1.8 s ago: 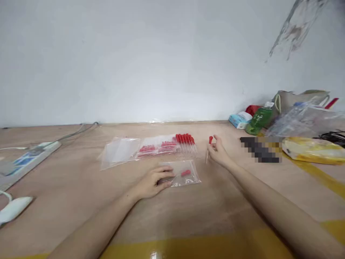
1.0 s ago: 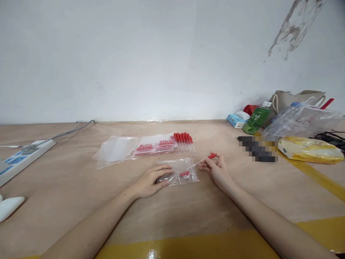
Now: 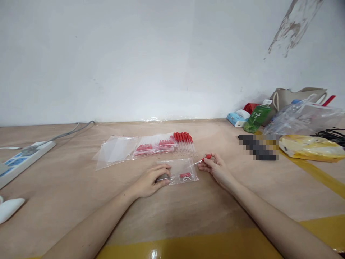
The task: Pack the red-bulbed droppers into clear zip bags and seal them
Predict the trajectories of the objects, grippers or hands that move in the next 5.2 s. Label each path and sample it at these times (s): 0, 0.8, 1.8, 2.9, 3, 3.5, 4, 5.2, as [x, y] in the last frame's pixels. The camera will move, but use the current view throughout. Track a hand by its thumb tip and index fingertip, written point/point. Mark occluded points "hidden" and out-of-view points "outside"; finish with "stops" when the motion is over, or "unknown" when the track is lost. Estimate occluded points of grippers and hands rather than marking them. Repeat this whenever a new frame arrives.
red-bulbed dropper: [201, 161] [181, 173] [181, 173] [181, 173] hidden hidden hidden hidden
red-bulbed dropper: hidden hidden [191, 144] [205, 159] [204, 161] [192, 166] [179, 170] [179, 170]
left hand: [169, 181]/[171, 179] [169, 181]/[175, 172] [169, 182]/[175, 172] [170, 183]/[176, 175] [170, 185]/[176, 174] [170, 184]/[175, 167] [171, 184]/[176, 170] [169, 185]/[176, 175]
right hand: [203, 158]/[206, 156] [195, 158]/[195, 157] [192, 146]/[190, 144] [204, 156]/[210, 153] [203, 158]/[209, 155] [196, 170]/[195, 166] [194, 167]/[192, 169] [204, 147]/[207, 142]

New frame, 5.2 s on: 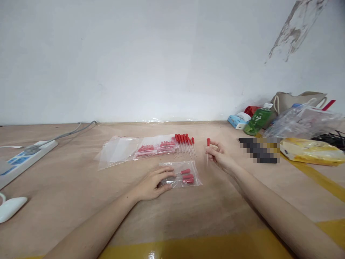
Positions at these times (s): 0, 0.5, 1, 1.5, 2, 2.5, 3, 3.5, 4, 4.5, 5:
red-bulbed dropper: [208, 150] [207, 160] [186, 174] [182, 174] [182, 174] [182, 174] hidden hidden hidden hidden hidden
red-bulbed dropper: [194, 145] [194, 145] [194, 145] [194, 145] [193, 144] [203, 147] [214, 160] [206, 163] [193, 167] [187, 168] hidden
left hand: [171, 186]/[177, 176] [171, 186]/[177, 171] [172, 186]/[176, 169] [172, 186]/[176, 171] [170, 179]/[176, 173] [170, 179]/[177, 173] [171, 180]/[178, 174] [171, 179]/[177, 172] [171, 179]/[176, 167] stops
right hand: [206, 149]/[208, 144] [205, 158]/[212, 151] [193, 172]/[191, 169] [197, 158]/[198, 157] [192, 145]/[194, 145] [201, 146]/[202, 146] [212, 159]/[220, 154] [204, 162]/[213, 157] [200, 164]/[201, 160] [194, 167]/[196, 165] [186, 162]/[190, 164]

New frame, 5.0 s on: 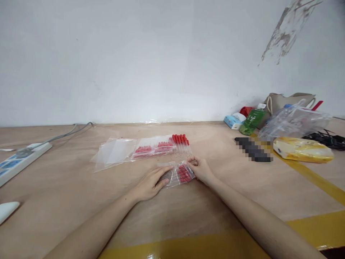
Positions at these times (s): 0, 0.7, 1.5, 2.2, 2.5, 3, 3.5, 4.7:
clear zip bag: [177, 174] [179, 174] [205, 147] [203, 149] [204, 148] stops
clear zip bag: [118, 150] [118, 150] [120, 149] [122, 136] [176, 162] [178, 174] [181, 175] [185, 174]
red-bulbed dropper: hidden hidden hidden hidden hidden [185, 142] [189, 141] [204, 163]
left hand: [168, 179]/[174, 168] [168, 179]/[174, 168] [131, 152]/[129, 148] [121, 147]/[123, 143] [163, 175]/[171, 166] [167, 189]/[174, 177] [168, 187]/[175, 177] [171, 188]/[178, 172]
right hand: [184, 163]/[188, 164] [185, 166]/[191, 168] [215, 147]/[217, 148] [209, 147]/[212, 153] [207, 151]/[211, 156] [184, 141]/[187, 140] [186, 140]/[189, 138] [208, 158]/[211, 160]

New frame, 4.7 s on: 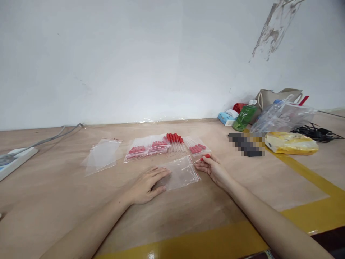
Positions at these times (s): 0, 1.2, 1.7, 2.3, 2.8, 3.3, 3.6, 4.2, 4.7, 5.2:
red-bulbed dropper: [198, 161] [184, 173] [180, 177] stops
red-bulbed dropper: hidden hidden hidden [181, 143] [197, 145] [205, 157] [196, 161] [181, 172] [177, 173] [177, 173]
right hand: [201, 157]/[205, 158] [191, 174]/[186, 174] [192, 168]/[195, 167] [180, 147]/[179, 144] [195, 146]/[199, 134] [203, 156]/[211, 148] [198, 158]/[201, 157] [190, 171]/[188, 167] [192, 152]/[192, 153] unknown

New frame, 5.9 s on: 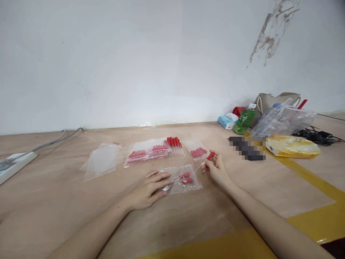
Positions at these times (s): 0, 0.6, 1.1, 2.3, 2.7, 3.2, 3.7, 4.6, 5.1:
red-bulbed dropper: [205, 161] [192, 172] [181, 177] hidden hidden hidden hidden hidden hidden
red-bulbed dropper: hidden hidden hidden [204, 153] [204, 162] [182, 177] hidden hidden hidden
red-bulbed dropper: hidden hidden hidden hidden [184, 147] [184, 147] [184, 147] [209, 156] [205, 162]
right hand: [204, 160]/[209, 152] [198, 170]/[199, 168] [192, 174]/[189, 172] [199, 152]/[204, 143] [203, 158]/[208, 154] [192, 172]/[195, 171] [195, 161]/[195, 162] [206, 154]/[213, 143] [202, 159]/[209, 154]

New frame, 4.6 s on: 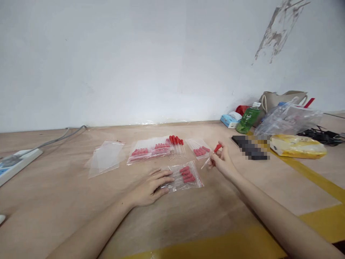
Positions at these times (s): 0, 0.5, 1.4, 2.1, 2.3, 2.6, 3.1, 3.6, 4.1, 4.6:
clear zip bag: [183, 176] [183, 177] [184, 177] [183, 177] [182, 176] [182, 176] [183, 178] [197, 144] stops
clear zip bag: [108, 155] [108, 155] [108, 155] [108, 155] [108, 155] [108, 155] [108, 155] [108, 155] [109, 153] [114, 143]
red-bulbed dropper: [212, 155] [208, 160] [206, 164] [195, 171] [191, 172] [182, 174] hidden hidden hidden hidden
left hand: [168, 190]/[176, 181] [168, 190]/[176, 182] [169, 190]/[177, 180] [168, 189]/[177, 179] [168, 189]/[176, 177] [169, 188]/[176, 174] [168, 189]/[176, 173] [147, 163]/[150, 157] [111, 159]/[108, 162] [109, 151]/[112, 146]
right hand: [208, 153]/[216, 142] [205, 158]/[212, 153] [205, 160]/[210, 156] [197, 172]/[197, 168] [194, 174]/[193, 171] [193, 172]/[189, 170] [191, 173]/[196, 174] [205, 144]/[206, 143] [189, 148]/[188, 149] [179, 144]/[183, 141]

